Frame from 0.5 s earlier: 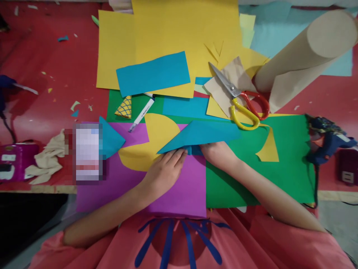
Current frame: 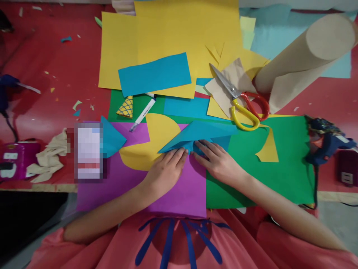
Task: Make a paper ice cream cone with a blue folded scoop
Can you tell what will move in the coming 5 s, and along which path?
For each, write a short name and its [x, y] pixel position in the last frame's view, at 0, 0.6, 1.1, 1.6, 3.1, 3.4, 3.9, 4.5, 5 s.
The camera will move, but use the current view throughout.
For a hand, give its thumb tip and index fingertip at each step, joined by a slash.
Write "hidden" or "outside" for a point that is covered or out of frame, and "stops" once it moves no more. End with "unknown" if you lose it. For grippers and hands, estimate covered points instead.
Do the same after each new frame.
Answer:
blue paper folded into a triangle: [199, 135] [201, 138] [190, 135] [184, 135] [186, 137] [184, 136] [183, 136] [192, 136] [193, 135]
left hand: [181, 162]/[187, 152] [180, 149]/[187, 141] [183, 146]/[186, 136] [185, 156]/[186, 139] [181, 147]/[178, 146] [182, 148]/[180, 140] [194, 155]/[189, 142] [200, 152]/[194, 144] [202, 151]/[198, 140]
right hand: [201, 160]/[193, 153] [242, 119]/[220, 116] [206, 136]/[196, 128] [197, 145]/[191, 128] [217, 157]/[208, 147] [201, 149]/[193, 139] [199, 150]/[193, 138] [204, 150]/[194, 141] [204, 128]/[195, 121]

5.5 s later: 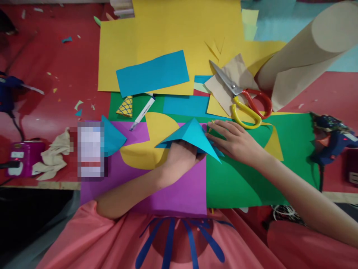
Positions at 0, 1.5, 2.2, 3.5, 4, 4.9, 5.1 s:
blue paper folded into a triangle: [192, 134] [195, 140] [191, 141] [201, 142] [191, 143] stops
left hand: [203, 148]/[197, 140] [192, 143]/[197, 124] [192, 145]/[193, 126] [196, 146]/[196, 123] [194, 148]/[194, 125] [167, 168]/[166, 147] [167, 168]/[167, 146]
right hand: [215, 145]/[205, 136] [205, 166]/[199, 148] [187, 149]/[188, 127] [223, 173]/[224, 150] [192, 154]/[191, 130] [195, 127]/[192, 117] [194, 124]/[191, 118]

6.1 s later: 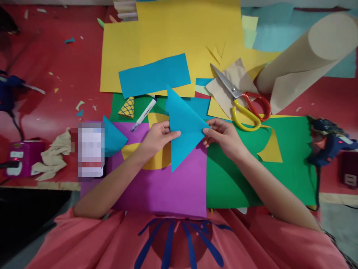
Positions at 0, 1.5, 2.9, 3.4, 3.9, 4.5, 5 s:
blue paper folded into a triangle: [185, 127] [177, 144] [178, 165] [185, 162] [191, 153] [190, 136] [197, 136]
left hand: [185, 131]/[183, 127] [175, 127]/[180, 131] [189, 150]/[188, 154] [182, 148]/[176, 154] [181, 144]/[179, 148] [179, 139]/[173, 141] [113, 132]/[120, 122]
right hand: [202, 131]/[204, 129] [207, 135]/[203, 130] [192, 149]/[190, 154] [201, 147]/[201, 152] [209, 133]/[211, 139] [198, 144]/[199, 144] [206, 140]/[206, 141]

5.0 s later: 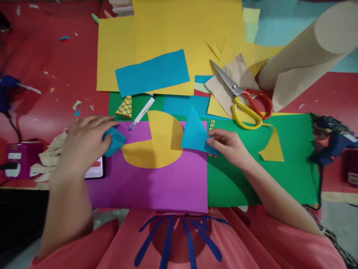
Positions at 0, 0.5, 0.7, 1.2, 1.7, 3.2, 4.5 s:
blue paper folded into a triangle: [196, 135] [198, 131] [200, 128] [187, 137] [196, 139] [211, 136] [218, 107]
blue folded paper with rounded edge: [114, 140] [122, 135] [150, 118] [149, 116] [151, 117] [155, 112] [183, 141]
yellow paper circle with a quarter cut out: [154, 140] [175, 136] stops
left hand: [111, 132]/[118, 122] [109, 117]/[107, 119] [141, 114]/[139, 105] [181, 123]/[170, 136] [185, 142]/[176, 142] [165, 126]/[171, 127] [182, 128]/[177, 116]
right hand: [205, 140]/[205, 140] [208, 135]/[206, 135] [212, 132]/[206, 131] [206, 139]/[208, 147] [208, 126]/[205, 125] [216, 132]/[214, 119] [233, 108]/[231, 111]

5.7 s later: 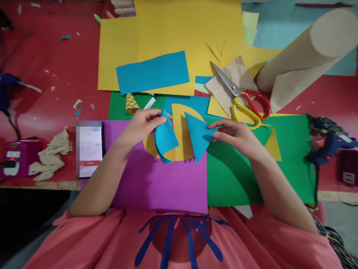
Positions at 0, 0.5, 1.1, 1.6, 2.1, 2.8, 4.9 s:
blue paper folded into a triangle: [199, 135] [210, 144] [198, 140] [196, 141] [197, 132] [190, 135] [201, 154]
blue folded paper with rounded edge: [166, 137] [168, 137] [171, 132] [172, 132] [173, 139] [177, 134] [175, 123]
yellow paper circle with a quarter cut out: [177, 134] [177, 134] [177, 134] [177, 134] [161, 138] [171, 140] [171, 140]
left hand: [168, 117]/[171, 120] [172, 118]/[175, 120] [179, 118]/[181, 119] [181, 120]/[181, 124] [182, 122]/[175, 128] [179, 114]/[179, 116] [163, 110]/[161, 123]
right hand: [212, 134]/[208, 128] [226, 130]/[217, 127] [205, 127]/[213, 134] [206, 131]/[206, 131] [215, 132]/[207, 131] [205, 134]/[201, 133] [241, 137]/[241, 127]

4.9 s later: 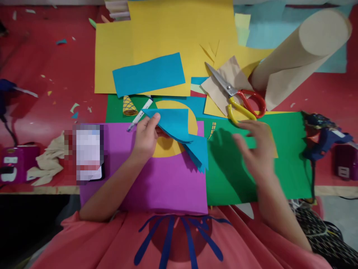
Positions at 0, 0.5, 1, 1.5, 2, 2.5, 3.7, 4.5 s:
blue folded paper with rounded edge: [172, 123] [178, 127] [185, 145] [178, 149] [178, 150] [178, 150] [173, 140] [169, 138]
dark blue hot glue gun: [327, 136] [329, 133] [293, 130] [225, 125] [216, 123] [214, 124] [216, 132] [221, 138]
left hand: [160, 111]/[158, 124] [166, 117]/[164, 129] [178, 128]/[177, 130] [179, 129]/[174, 138] [178, 130]/[177, 140] [178, 129]/[175, 138] [170, 119]/[164, 130] [164, 115]/[156, 128]
right hand: [237, 135]/[237, 126] [315, 145]/[319, 145] unknown

